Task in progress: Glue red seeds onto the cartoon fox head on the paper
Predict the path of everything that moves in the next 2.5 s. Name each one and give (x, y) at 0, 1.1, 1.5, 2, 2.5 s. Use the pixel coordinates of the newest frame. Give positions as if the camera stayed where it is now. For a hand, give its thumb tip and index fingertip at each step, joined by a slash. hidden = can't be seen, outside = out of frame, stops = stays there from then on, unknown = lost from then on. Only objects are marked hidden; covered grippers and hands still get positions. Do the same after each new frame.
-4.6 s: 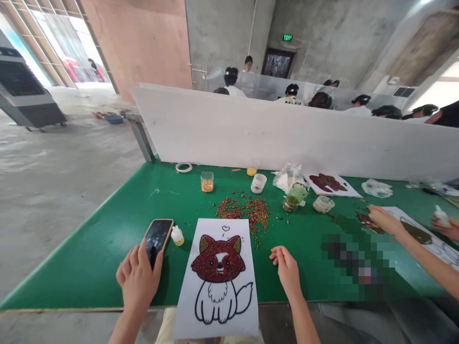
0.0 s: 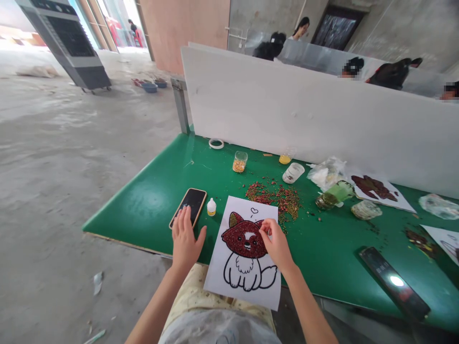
small white and yellow glue bottle: (212, 207) (257, 209) (258, 211) (255, 216) (253, 218)
left hand: (205, 225)/(191, 207) (243, 212)/(241, 210) (260, 221)/(262, 215) (259, 226)/(256, 219) (255, 225)/(254, 222)
right hand: (262, 230)/(262, 226) (266, 219)/(263, 207) (258, 217)/(258, 211) (252, 228)/(250, 210) (249, 227)/(246, 216)

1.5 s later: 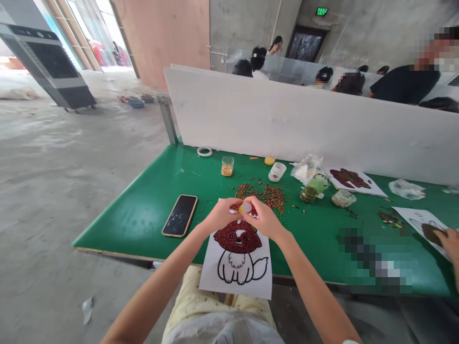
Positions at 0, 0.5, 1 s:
left hand: (246, 216)/(248, 210) (246, 221)/(244, 216) (243, 221)/(243, 219)
right hand: (243, 212)/(243, 207) (240, 224)/(237, 208) (237, 223)/(234, 214)

